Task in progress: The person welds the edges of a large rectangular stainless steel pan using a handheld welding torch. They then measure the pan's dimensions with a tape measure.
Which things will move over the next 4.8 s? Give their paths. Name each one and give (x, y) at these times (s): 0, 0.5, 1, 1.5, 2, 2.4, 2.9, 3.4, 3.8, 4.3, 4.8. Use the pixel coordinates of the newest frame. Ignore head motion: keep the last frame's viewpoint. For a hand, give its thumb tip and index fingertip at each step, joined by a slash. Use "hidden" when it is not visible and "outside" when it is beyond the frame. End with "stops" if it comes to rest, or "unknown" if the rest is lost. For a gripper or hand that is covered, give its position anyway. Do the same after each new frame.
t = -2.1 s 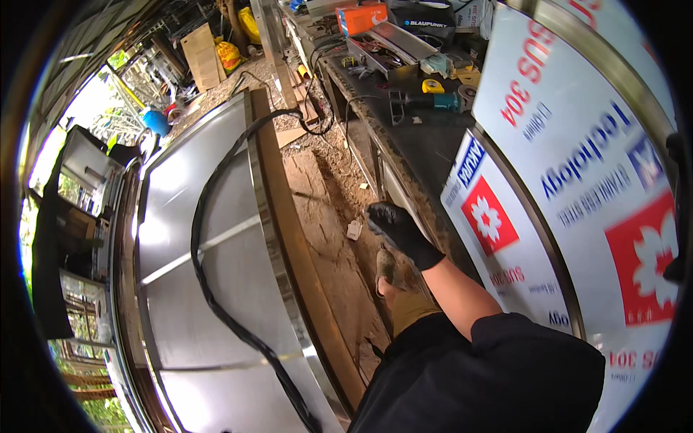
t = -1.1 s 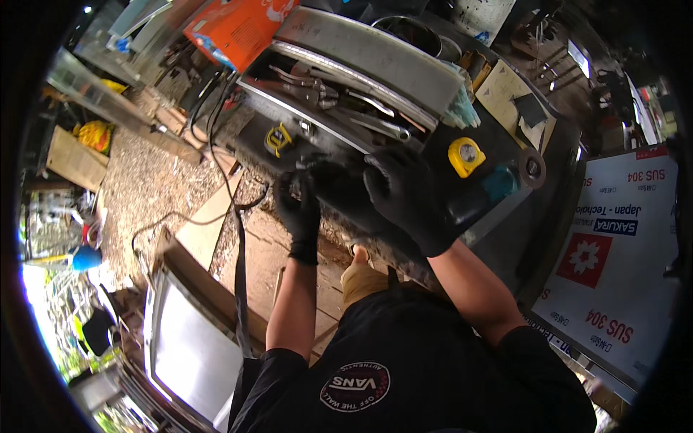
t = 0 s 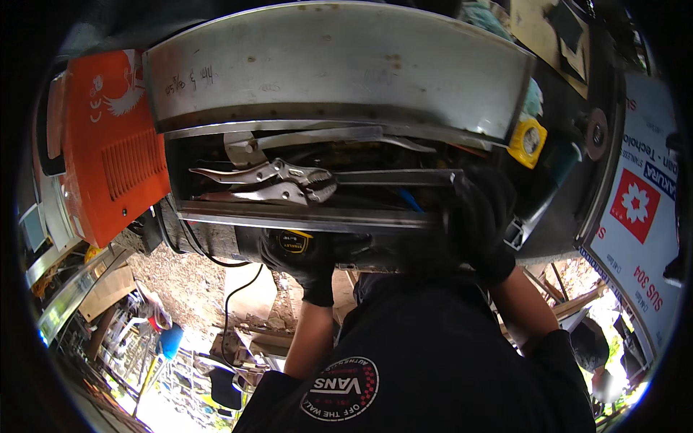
black and yellow tape measure: (292, 242) (298, 239) (278, 226) (481, 273) (572, 286) (538, 287) (565, 268) (597, 272) (605, 277) (601, 297) (600, 309)
left hand: (319, 224)/(267, 228) (323, 222)/(269, 228) (295, 203)/(249, 203) (490, 215)/(481, 178) (557, 281)/(579, 271) (532, 280)/(537, 278) (565, 264)/(561, 266) (601, 265)/(597, 269) (611, 273)/(607, 276) (603, 292)/(601, 294) (595, 306)/(592, 306)
right hand: (450, 203)/(453, 182) (455, 204)/(459, 184) (431, 214)/(434, 195) (575, 279)/(588, 251) (545, 321)/(544, 326) (510, 328)/(504, 331) (534, 329)/(533, 332) (555, 315)/(551, 322) (544, 313)/(538, 323) (547, 318)/(543, 329) (600, 302)/(592, 309)

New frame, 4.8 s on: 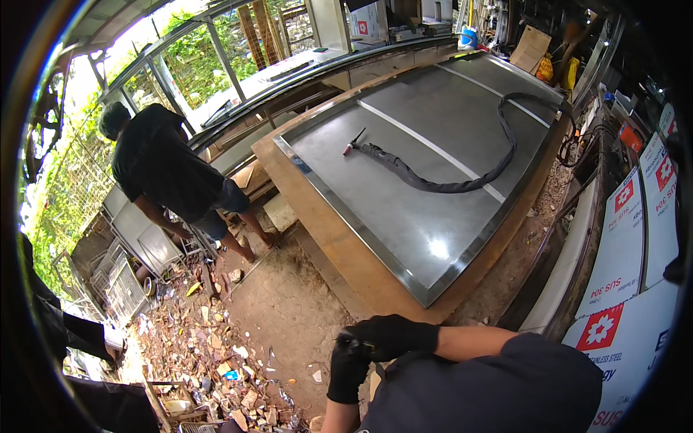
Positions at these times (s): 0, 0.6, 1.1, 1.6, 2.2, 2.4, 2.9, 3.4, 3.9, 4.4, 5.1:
black and yellow tape measure: (361, 346) (479, 305) (425, 259) (456, 302) (431, 297) (418, 284) (414, 276) (414, 285) (448, 323) (439, 325) (457, 325)
left hand: (355, 341)/(353, 333) (237, 209)/(241, 207) (288, 163)/(289, 166) (286, 166)/(283, 169) (310, 187)/(304, 175) (316, 192)/(307, 178) (319, 193)/(311, 179) (320, 196)/(312, 180) (319, 205)/(323, 188) (320, 207)/(324, 194) (337, 212)/(337, 206)
right hand: (361, 359)/(343, 332) (493, 342)/(489, 318) (452, 327)/(449, 304) (460, 325)/(462, 301) (426, 302)/(432, 292) (411, 288)/(421, 283) (405, 278)/(416, 272) (407, 279)/(416, 270) (443, 337)/(445, 319) (438, 329)/(438, 317) (456, 353)/(456, 332)

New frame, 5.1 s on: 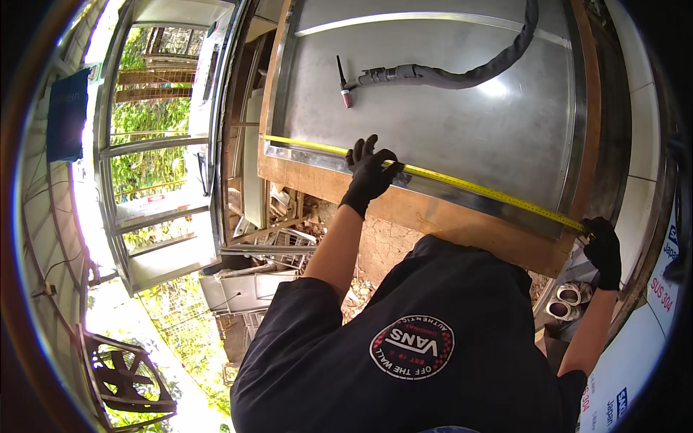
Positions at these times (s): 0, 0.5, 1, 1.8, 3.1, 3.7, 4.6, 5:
black and yellow tape measure: (589, 234) (589, 231) (582, 226) (563, 222) stops
right hand: (591, 245)/(585, 223) (593, 238)/(588, 219) (584, 235)/(576, 215) (564, 230)/(560, 211) (563, 229)/(561, 209) (563, 229)/(559, 210) (559, 226)/(557, 210) (557, 229)/(558, 209)

